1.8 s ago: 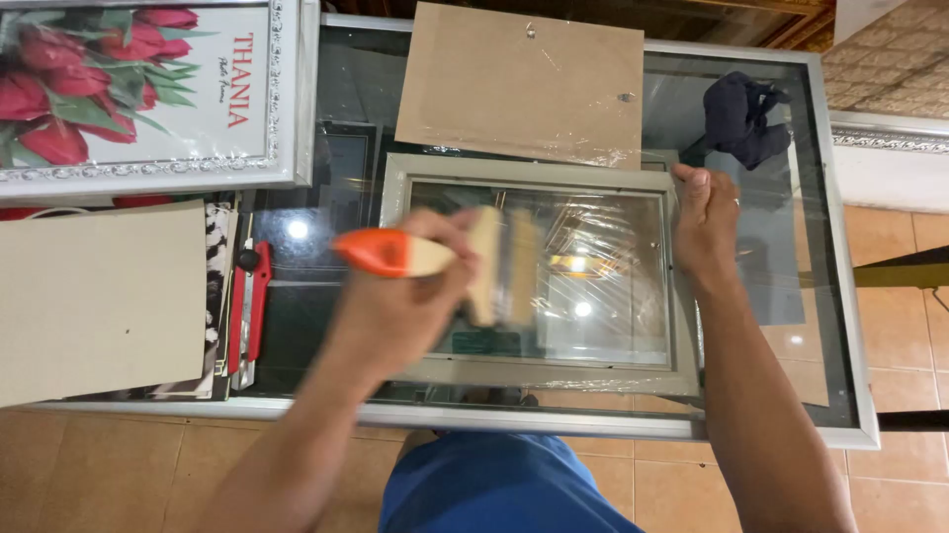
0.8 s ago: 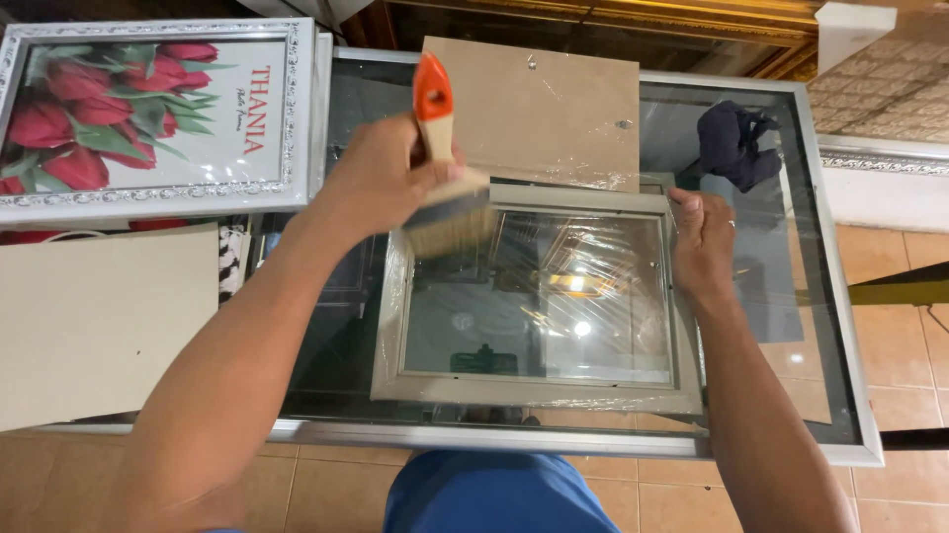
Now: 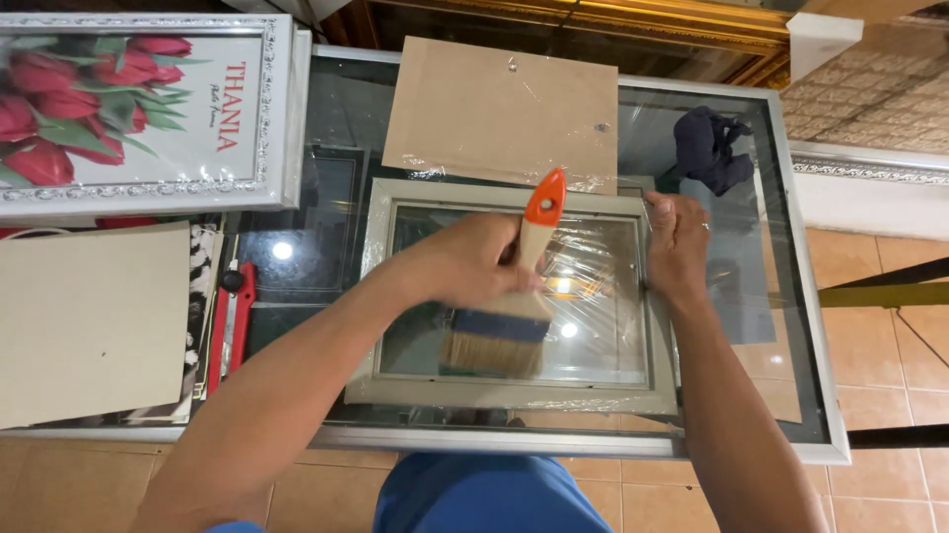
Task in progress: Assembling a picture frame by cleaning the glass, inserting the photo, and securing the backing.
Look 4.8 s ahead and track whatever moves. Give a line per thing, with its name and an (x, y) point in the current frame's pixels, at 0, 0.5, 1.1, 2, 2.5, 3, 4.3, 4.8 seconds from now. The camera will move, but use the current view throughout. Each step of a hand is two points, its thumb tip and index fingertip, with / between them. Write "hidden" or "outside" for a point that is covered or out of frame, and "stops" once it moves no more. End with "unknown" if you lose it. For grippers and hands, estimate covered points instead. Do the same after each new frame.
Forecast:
paintbrush with orange-tipped handle: (519, 284) (571, 352) (616, 198) (674, 155) (637, 199) (684, 214) (745, 283) (745, 283)
dark navy cloth: (712, 148) (712, 148) (712, 148) (712, 148) (712, 148) (712, 148) (633, 241) (391, 223)
left hand: (538, 295)/(519, 273) (573, 350)/(583, 333) (637, 192)/(634, 188) (683, 178)/(679, 150) (367, 183)/(370, 169) (379, 192)/(376, 184) stops
right hand: (665, 202)/(644, 197) (666, 199)/(645, 195) (685, 199)/(655, 195) (648, 226)/(697, 161) (600, 207)/(611, 164) (662, 213)/(667, 186) (641, 236)/(660, 214) (404, 244)/(404, 213)

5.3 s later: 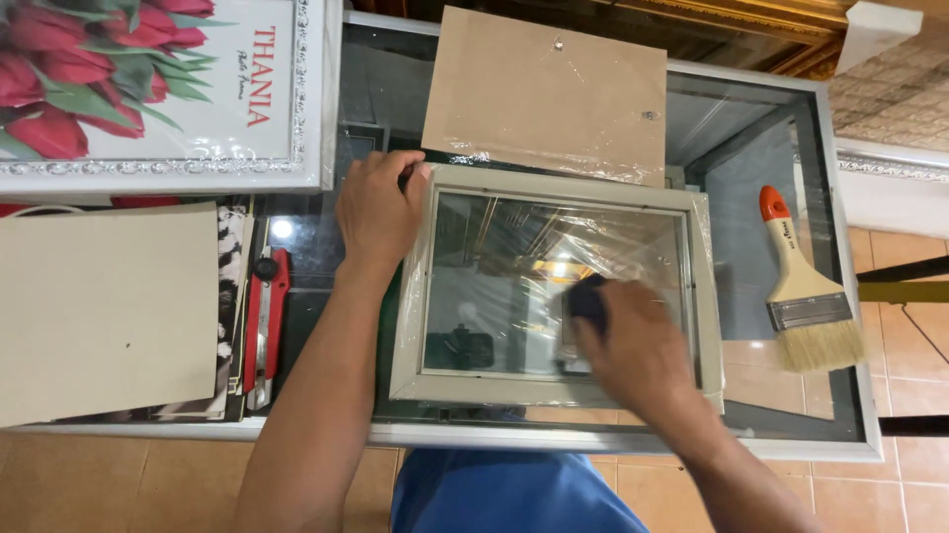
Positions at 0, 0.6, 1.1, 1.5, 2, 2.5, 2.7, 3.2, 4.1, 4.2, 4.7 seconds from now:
dark navy cloth: (587, 302) (547, 249) (436, 211) (438, 318) (615, 224) (480, 237) (482, 227) (451, 229) (604, 277) (669, 286) (439, 223)
left hand: (425, 171)/(422, 163) (430, 170)/(425, 164) (425, 171)/(422, 163) (425, 172)/(420, 165) (440, 180)/(421, 166) stops
right hand: (580, 324)/(600, 298) (544, 266)/(566, 253) (454, 237)/(448, 190) (451, 347)/(448, 306) (613, 247)/(625, 235) (471, 257)/(501, 238) (479, 254)/(509, 225) (452, 260)/(476, 224) (595, 304)/(626, 277) (656, 308)/(693, 292) (461, 253)/(443, 208)

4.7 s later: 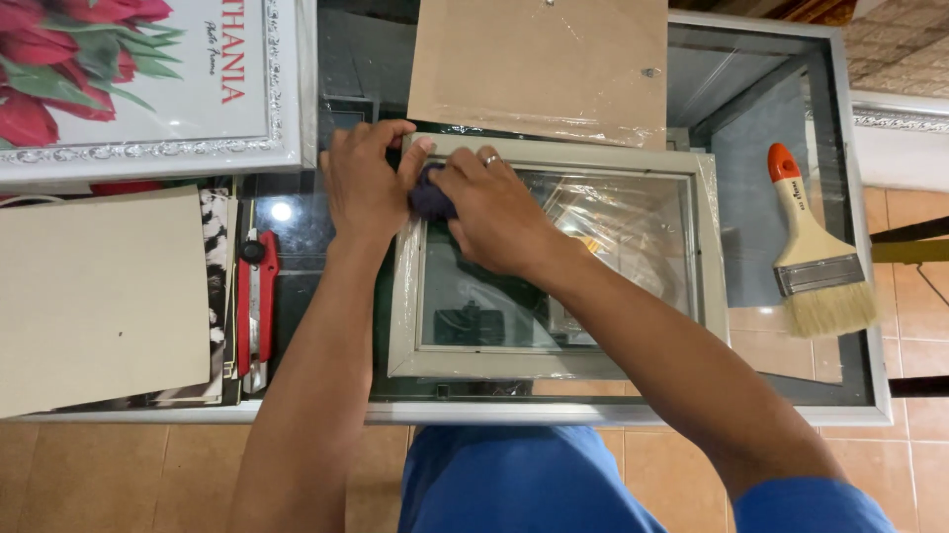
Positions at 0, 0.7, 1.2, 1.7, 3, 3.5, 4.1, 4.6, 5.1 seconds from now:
dark navy cloth: (430, 195) (632, 180) (667, 300) (420, 288) (487, 240) (680, 216) (643, 194) (584, 268) (573, 357)
left hand: (429, 146)/(411, 136) (428, 143)/(408, 134) (436, 148)/(418, 139) (429, 144)/(408, 133) (434, 141)/(414, 133) (451, 98)/(451, 73) (447, 105)/(417, 40) (597, 267)/(566, 228) (556, 278)/(545, 257)
right hand: (457, 226)/(436, 180) (637, 204)/(655, 189) (694, 330)/(680, 291) (441, 307)/(445, 273) (495, 272)/(512, 235) (681, 228)/(704, 215) (649, 207)/(667, 184) (612, 294)/(602, 250) (613, 374)/(566, 306)

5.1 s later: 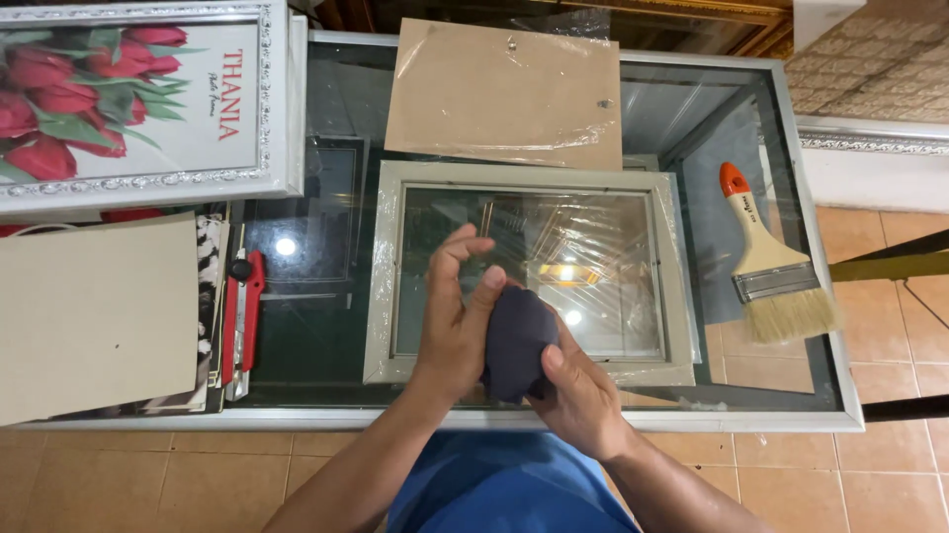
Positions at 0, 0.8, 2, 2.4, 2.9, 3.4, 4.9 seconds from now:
dark navy cloth: (517, 342) (472, 200) (430, 341) (434, 204) (630, 262) (435, 319) (411, 208)
left hand: (499, 272)/(494, 257) (400, 182)/(393, 163) (394, 185)/(395, 164) (410, 187)/(397, 165) (405, 187)/(391, 161) (408, 187)/(393, 164) (393, 181)/(395, 164)
right hand: (551, 355)/(514, 299) (463, 209)/(483, 212) (453, 368)/(435, 336) (442, 213)/(446, 193) (634, 272)/(630, 250) (450, 342)/(433, 316) (427, 226)/(416, 202)

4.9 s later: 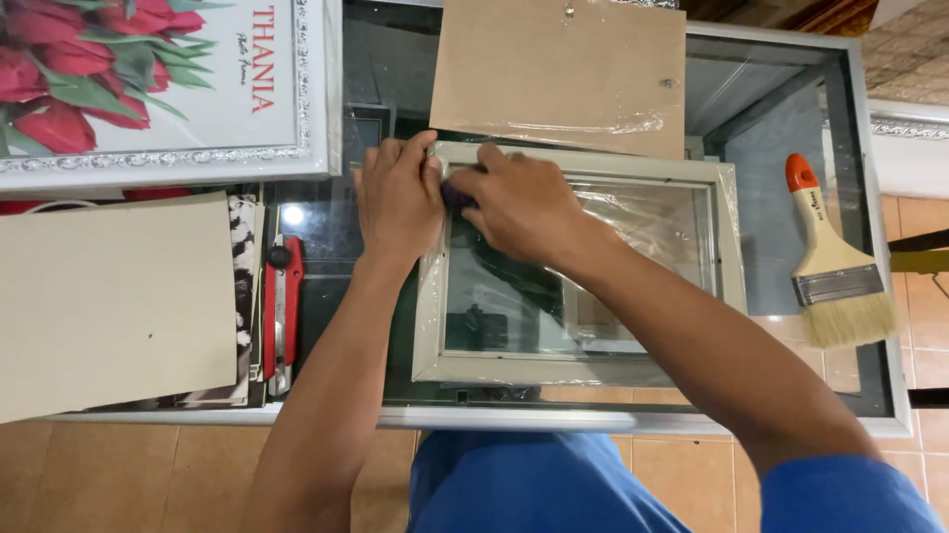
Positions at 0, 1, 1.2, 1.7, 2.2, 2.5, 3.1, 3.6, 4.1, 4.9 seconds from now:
dark navy cloth: (455, 194) (531, 307) (450, 232) (642, 189) (529, 205) (536, 209) (494, 257) (723, 252) (550, 270) (542, 283)
beige picture frame with glass: (580, 266) (606, 278) (606, 278) (589, 263) (578, 267) stops
left hand: (434, 161)/(434, 141) (501, 300)/(528, 257) (462, 234)/(436, 179) (653, 209)/(619, 199) (535, 222)/(500, 202) (551, 220)/(506, 218) (508, 261)/(467, 250) (735, 267)/(693, 244) (562, 284)/(520, 276) (555, 301)/(513, 281)
right hand: (474, 214)/(461, 186) (552, 292)/(609, 200) (677, 191)/(691, 147) (743, 157)/(712, 142) (706, 175)/(701, 160) (707, 174)/(698, 163) (694, 176)/(698, 165) (697, 180)/(699, 167) (703, 177)/(703, 166) (704, 174)/(704, 165)

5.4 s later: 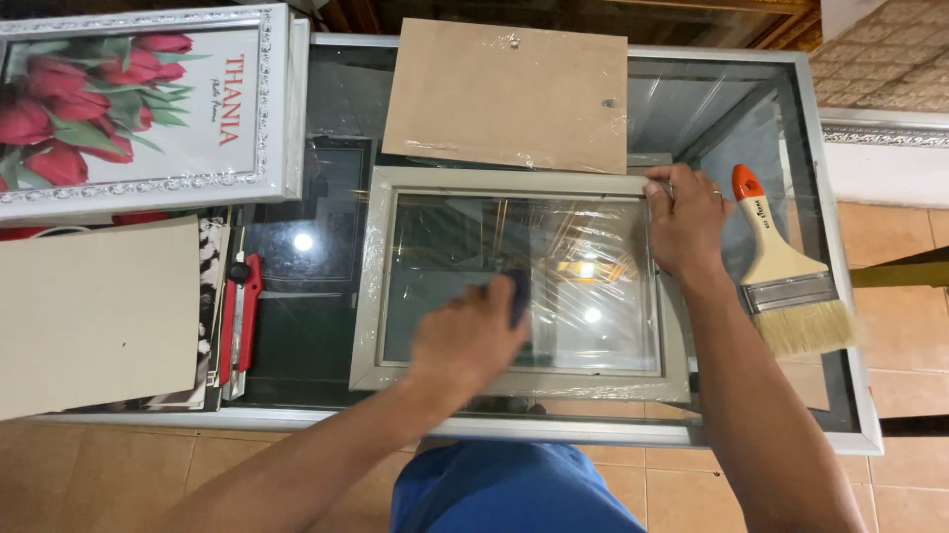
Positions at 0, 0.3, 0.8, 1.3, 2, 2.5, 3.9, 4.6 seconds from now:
dark navy cloth: (517, 295) (486, 279) (490, 263) (652, 244) (646, 230) (437, 215) (430, 233) (510, 236)
left hand: (523, 318)/(494, 304) (495, 299)/(461, 283) (500, 277)/(472, 273) (654, 251)/(616, 233) (646, 239)/(613, 224) (448, 231)/(415, 225) (439, 248)/(407, 245) (515, 250)/(491, 248)

